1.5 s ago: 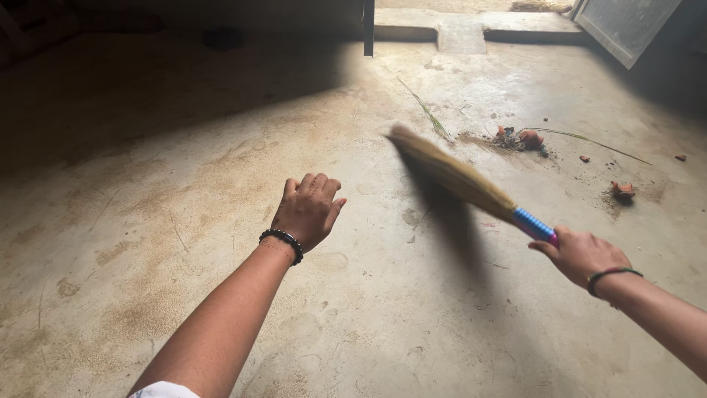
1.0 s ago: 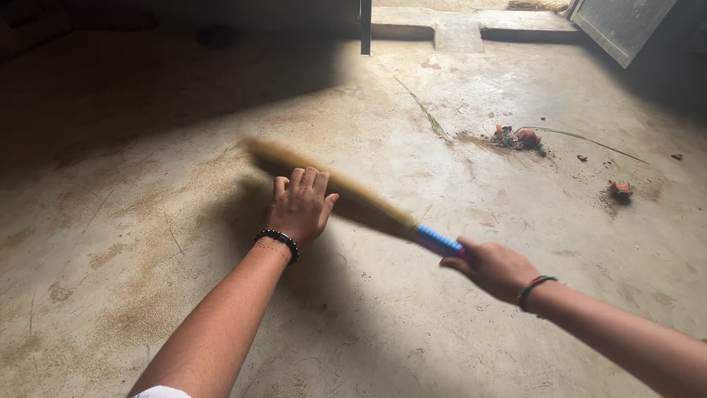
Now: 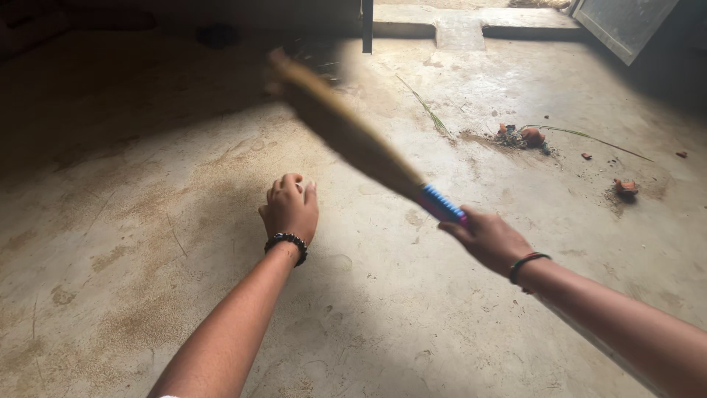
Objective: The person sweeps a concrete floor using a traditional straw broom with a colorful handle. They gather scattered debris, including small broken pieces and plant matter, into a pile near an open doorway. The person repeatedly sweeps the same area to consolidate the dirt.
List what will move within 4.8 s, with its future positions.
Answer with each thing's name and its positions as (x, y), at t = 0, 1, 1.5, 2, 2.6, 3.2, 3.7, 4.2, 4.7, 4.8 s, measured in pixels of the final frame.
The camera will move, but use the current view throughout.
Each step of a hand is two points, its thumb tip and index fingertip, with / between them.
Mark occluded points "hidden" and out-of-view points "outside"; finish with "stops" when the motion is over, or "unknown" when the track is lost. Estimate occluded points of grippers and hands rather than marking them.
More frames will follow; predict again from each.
straw broom with blue and pink handle: (442, 206) (485, 196) (454, 298) (518, 226) (510, 313) (555, 234) (523, 221) (526, 272) (546, 195) (545, 199)
left hand: (310, 186)/(301, 183) (295, 182)/(288, 183) (302, 179)/(293, 178) (308, 181)/(299, 179) (324, 174)/(311, 167) (350, 194)/(337, 170) (350, 183)/(335, 159) (354, 194)/(340, 166) stops
right hand: (441, 227)/(452, 228) (482, 217)/(498, 220) (465, 320)/(474, 314) (517, 244)/(537, 246) (523, 337)/(530, 331) (555, 253)/(571, 262) (526, 249)/(524, 245) (534, 292)/(554, 291) (540, 217)/(561, 220) (539, 222)/(553, 227)

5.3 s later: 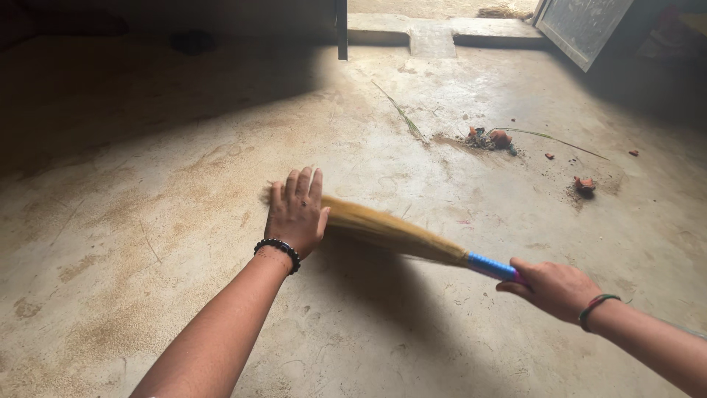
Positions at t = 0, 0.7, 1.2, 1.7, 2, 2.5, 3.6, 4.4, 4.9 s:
straw broom with blue and pink handle: (490, 268) (446, 266) (504, 239) (496, 211) (459, 265) (487, 230) (431, 142) (389, 151) (524, 252)
left hand: (325, 211)/(316, 170) (338, 215)/(328, 166) (335, 217)/(327, 168) (341, 215)/(331, 167) (350, 216)/(342, 166) (354, 231)/(353, 181) (442, 182)/(439, 199) (379, 191)/(362, 186) (494, 284)/(505, 247)
right hand: (501, 289)/(520, 284) (453, 288)/(468, 283) (509, 259)/(532, 260) (499, 233)/(516, 237) (470, 287)/(488, 277) (488, 250)/(507, 251) (426, 152)/(419, 165) (523, 202)/(535, 178) (631, 186)/(641, 172)

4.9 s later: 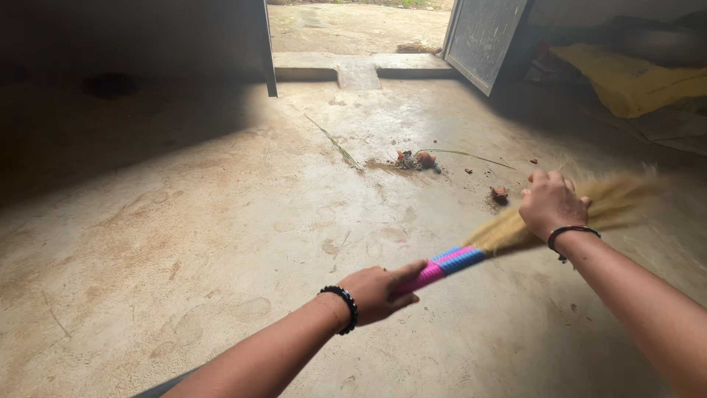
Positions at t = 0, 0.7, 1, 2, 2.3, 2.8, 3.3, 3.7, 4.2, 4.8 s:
straw broom with blue and pink handle: (442, 265) (392, 242) (405, 223) (682, 324) (577, 260) (480, 192) (546, 175) (551, 209) (512, 181) (551, 172)
large broken terracotta piece: (499, 195) (474, 181) (467, 171) (447, 141) stops
left hand: (418, 301)/(426, 263) (383, 267)/(377, 245) (397, 256)/(389, 225) (646, 338)/(667, 318) (549, 268)/(564, 257) (470, 206)/(471, 190) (525, 195)/(530, 178) (532, 221)/(543, 208) (502, 193)/(500, 183) (540, 191)/(537, 174)
right hand: (526, 193)/(533, 180) (551, 220)/(542, 208) (570, 201)/(588, 187) outside outside (675, 229)/(688, 214) (682, 231)/(705, 215) (671, 228)/(688, 217) (664, 232)/(682, 222) (640, 230)/(656, 227)

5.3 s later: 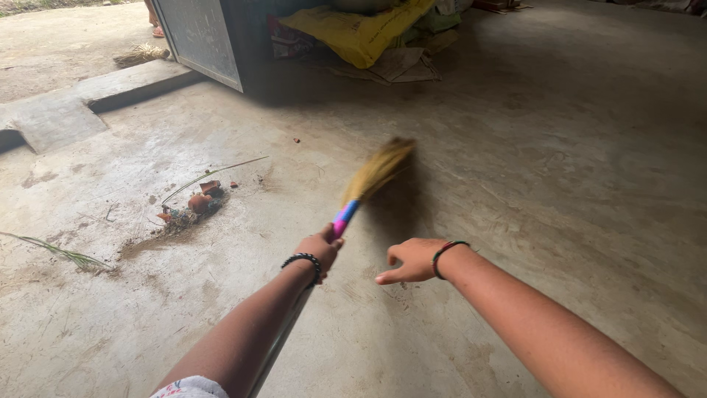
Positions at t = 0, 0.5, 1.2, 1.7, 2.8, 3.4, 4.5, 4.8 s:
straw broom with blue and pink handle: (344, 218) (293, 205) (377, 136) (445, 176) (404, 237) (470, 206) (335, 205) (401, 188)
small terracotta fragment: (297, 140) (297, 140) (297, 140) (297, 140) (297, 140) (297, 140) (197, 150) (192, 151)
long thin curved grass stem: (210, 172) (210, 172) (210, 172) (210, 172) (210, 172) (210, 172) (175, 183) (187, 176)
left hand: (342, 241)/(334, 228) (301, 224)/(282, 230) (395, 161)/(400, 172) (367, 209)/(355, 180) (275, 231)/(261, 229) (273, 243)/(264, 239) (266, 243)/(262, 233) (253, 216)/(254, 206)
right hand: (379, 283)/(395, 263) (294, 287)/(324, 263) (402, 186)/(396, 171) (458, 209)/(468, 182) (418, 274)/(425, 240) (466, 240)/(487, 209) (352, 240)/(353, 202) (413, 225)/(420, 188)

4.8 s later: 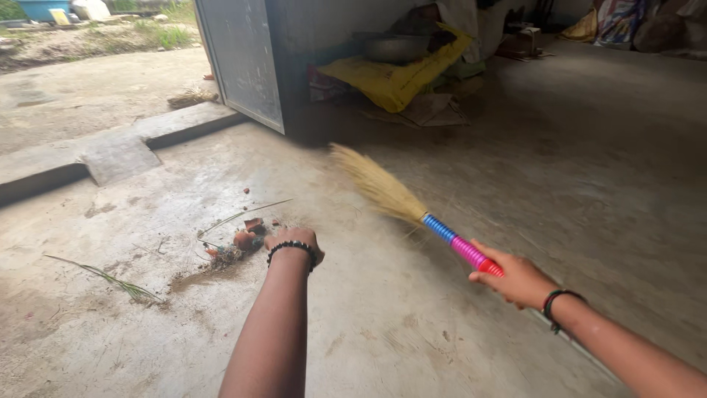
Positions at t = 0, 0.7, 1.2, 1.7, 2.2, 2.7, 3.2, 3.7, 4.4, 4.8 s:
straw broom with blue and pink handle: (454, 239) (477, 281) (358, 268) (433, 271) (366, 296) (387, 247) (448, 274) (380, 238) (456, 243) (379, 243)
long thin curved grass stem: (241, 213) (241, 213) (241, 213) (241, 213) (241, 213) (166, 251) stops
left hand: (306, 261)/(306, 250) (295, 284)/(288, 273) (279, 289)/(270, 279) (287, 286)/(279, 271) (278, 294)/(269, 279) (276, 292)/(270, 277) (292, 299)/(285, 286) (295, 300)/(291, 286) (295, 301)/(289, 288) (292, 304)/(285, 291)
right hand: (469, 278)/(473, 239) (485, 315)/(492, 277) (369, 301)/(375, 265) (438, 306)/(446, 271) (376, 333)/(381, 293) (394, 284)/(405, 247) (453, 309)/(461, 277) (390, 268)/(396, 237) (457, 275)/(467, 246) (385, 273)/(391, 242)

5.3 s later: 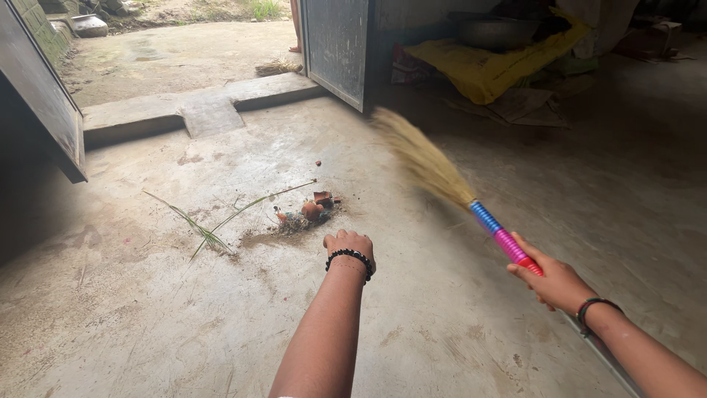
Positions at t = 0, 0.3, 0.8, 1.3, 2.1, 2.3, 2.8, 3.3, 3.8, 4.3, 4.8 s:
straw broom with blue and pink handle: (498, 232) (548, 268) (467, 266) (523, 243) (488, 243) (483, 217) (473, 169) (447, 225) (487, 261) (415, 261) (393, 201)
left hand: (362, 267)/(358, 248) (357, 252)/(349, 232) (353, 249)/(343, 228) (355, 250)/(349, 231) (367, 275)/(353, 266) (403, 246)/(379, 259) (469, 284)/(448, 273) (383, 257)/(377, 238) (422, 290)/(441, 263) (362, 298)/(372, 271) (354, 237)/(364, 214)
right hand: (507, 270)/(516, 234) (546, 302)/(562, 267) (479, 303)/(481, 267) (528, 282)/(541, 244) (489, 278)/(509, 245) (487, 252)/(505, 219) (452, 199)/(458, 201) (472, 260)/(482, 209) (533, 298)/(523, 249) (554, 309)/(541, 265) (560, 297)/(549, 257)

